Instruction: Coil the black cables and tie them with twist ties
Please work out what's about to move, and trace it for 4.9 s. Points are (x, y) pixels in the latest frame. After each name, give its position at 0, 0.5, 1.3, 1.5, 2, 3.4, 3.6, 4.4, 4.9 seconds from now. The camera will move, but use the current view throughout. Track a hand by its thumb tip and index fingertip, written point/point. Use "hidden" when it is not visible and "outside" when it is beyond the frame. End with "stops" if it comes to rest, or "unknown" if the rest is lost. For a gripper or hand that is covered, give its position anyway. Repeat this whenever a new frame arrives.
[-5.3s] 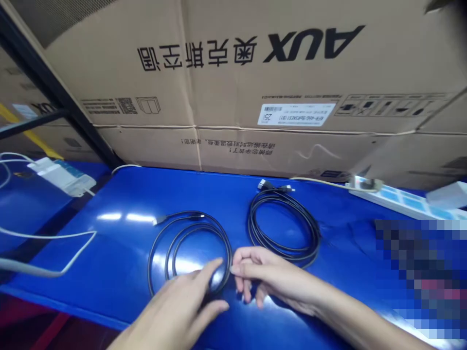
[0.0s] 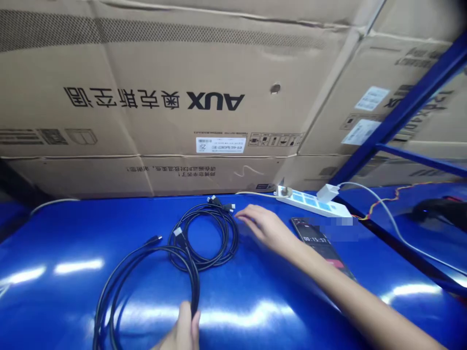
black twist tie: hidden hidden (201, 287) hidden hidden (194, 295) stops
right hand: (237, 224)/(232, 224) (237, 218)/(237, 217) (200, 285)/(206, 290) (185, 294)/(190, 297) (207, 287)/(199, 290) (193, 296)/(192, 289) (193, 292)/(194, 274) (196, 279)/(197, 304) (194, 295)/(195, 295)

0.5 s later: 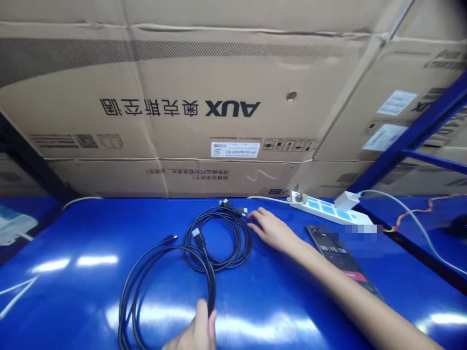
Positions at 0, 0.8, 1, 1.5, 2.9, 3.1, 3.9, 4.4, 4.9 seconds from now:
coiled black cable: hidden (170, 302) (172, 299) (173, 299) (170, 298) (169, 299) (169, 301) (169, 301) (174, 290)
black twist tie: hidden (218, 285) hidden hidden (210, 293) (211, 291) (212, 291) (212, 291) (214, 279)
right hand: (251, 221)/(250, 220) (218, 282)/(222, 288) (203, 290)/(207, 294) (222, 287)/(214, 289) (210, 293)/(208, 287) (211, 289)/(210, 272) (214, 276)/(214, 301) (212, 292)/(212, 293) (214, 278)/(214, 286)

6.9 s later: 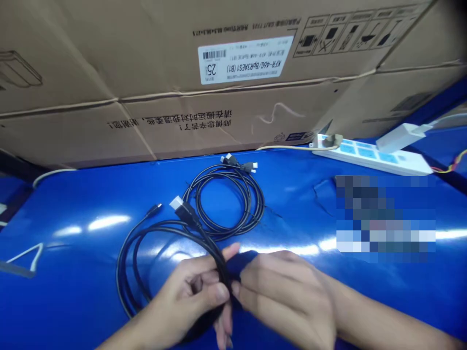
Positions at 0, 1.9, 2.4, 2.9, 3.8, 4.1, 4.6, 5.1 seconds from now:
coiled black cable: (173, 277) (165, 272) (168, 270) (164, 279) (164, 277) (168, 283) (184, 301) (152, 335)
black twist tie: (320, 193) (320, 193) (320, 193) (320, 193) (320, 193) (314, 196) (306, 202) (178, 318)
left hand: (231, 290)/(244, 246) (227, 283)/(237, 269) (229, 278)/(238, 278) (231, 290)/(237, 314) (230, 283)/(241, 281) (239, 280)/(239, 249) (149, 284)/(121, 272) (95, 296)/(106, 280)
right hand: (242, 290)/(244, 310) (227, 297)/(227, 303) (231, 290)/(227, 301) (226, 275)/(231, 302) (235, 288)/(242, 298) (284, 210)/(280, 208) (312, 203)/(311, 206) (217, 310)/(199, 323)

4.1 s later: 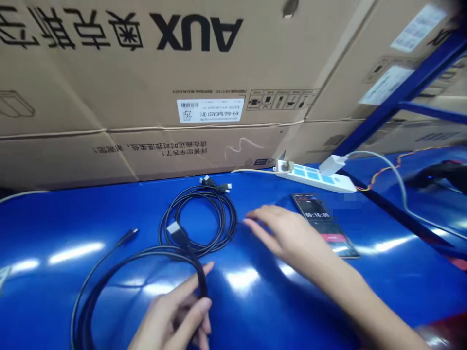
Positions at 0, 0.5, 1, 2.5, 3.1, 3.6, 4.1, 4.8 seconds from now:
coiled black cable: (140, 306) (155, 327) outside (106, 338) (129, 325) (103, 342) (116, 328) (112, 309)
black twist tie: (271, 216) (269, 223) outside hidden outside hidden hidden (168, 287)
left hand: (209, 295)/(213, 266) (119, 310)/(90, 302) (60, 326)/(73, 310) outside/(157, 333) outside outside/(178, 315) (162, 315)/(191, 272) (169, 283)/(173, 254)
right hand: (248, 226)/(247, 225) (273, 220)/(275, 222) (186, 328)/(169, 348) outside (155, 345)/(152, 329) outside (155, 314)/(165, 327) (177, 260)/(174, 263)

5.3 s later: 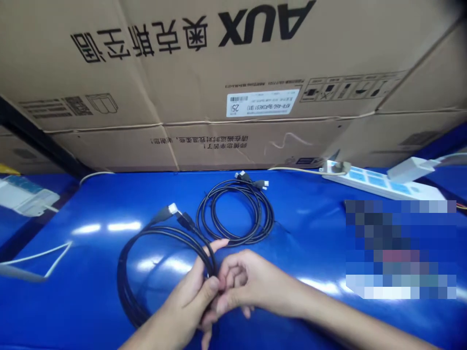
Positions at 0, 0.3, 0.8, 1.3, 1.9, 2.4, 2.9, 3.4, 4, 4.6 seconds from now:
coiled black cable: (166, 281) (172, 281) (166, 277) (164, 279) (168, 277) (171, 276) (167, 277) (162, 276) (167, 276) (145, 216)
black twist tie: (220, 289) (226, 287) (218, 269) (215, 270) (218, 286) (221, 277) (219, 281) (217, 274) hidden hidden
left hand: (222, 268)/(222, 241) (226, 275)/(223, 246) (212, 265)/(208, 231) (212, 266)/(203, 232) (214, 274)/(211, 237) (218, 276)/(216, 238) (216, 273)/(212, 237) (215, 267)/(206, 236) (214, 270)/(209, 238) (192, 211)/(189, 227)
right hand: (213, 316)/(223, 292) (222, 301)/(238, 299) (216, 274)/(217, 266) (217, 270)/(214, 271) (221, 304)/(218, 281) (228, 282)/(238, 296) (218, 277)/(220, 273) (218, 280)/(217, 262) (219, 316)/(219, 275) (261, 206)/(253, 204)

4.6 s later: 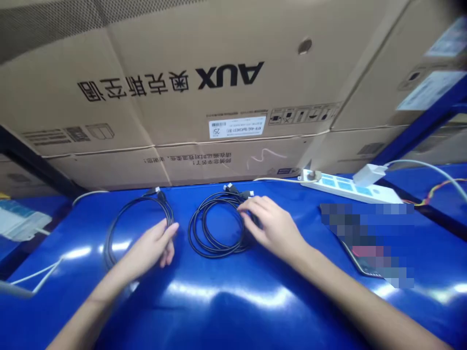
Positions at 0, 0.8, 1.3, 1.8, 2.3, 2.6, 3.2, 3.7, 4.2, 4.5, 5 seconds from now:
coiled black cable: (139, 233) (149, 226) stops
coiled black cable: (221, 225) (220, 225) (219, 224) (218, 236) (207, 285) (205, 279) (207, 286) (208, 278) (205, 277) (211, 275) (204, 269)
black twist tie: (260, 236) (260, 236) (260, 236) (260, 236) (260, 236) (248, 262) (248, 271) (251, 267) (251, 274) (255, 284) (245, 256)
right hand: (243, 216)/(237, 215) (240, 220)/(239, 212) (240, 221)/(240, 213) (234, 223)/(234, 208) (243, 242)/(231, 242) (256, 268)/(249, 267) (258, 273)/(258, 283) (253, 273)/(261, 277) (257, 273)/(260, 285) (255, 276)/(256, 291) (256, 263)/(251, 262)

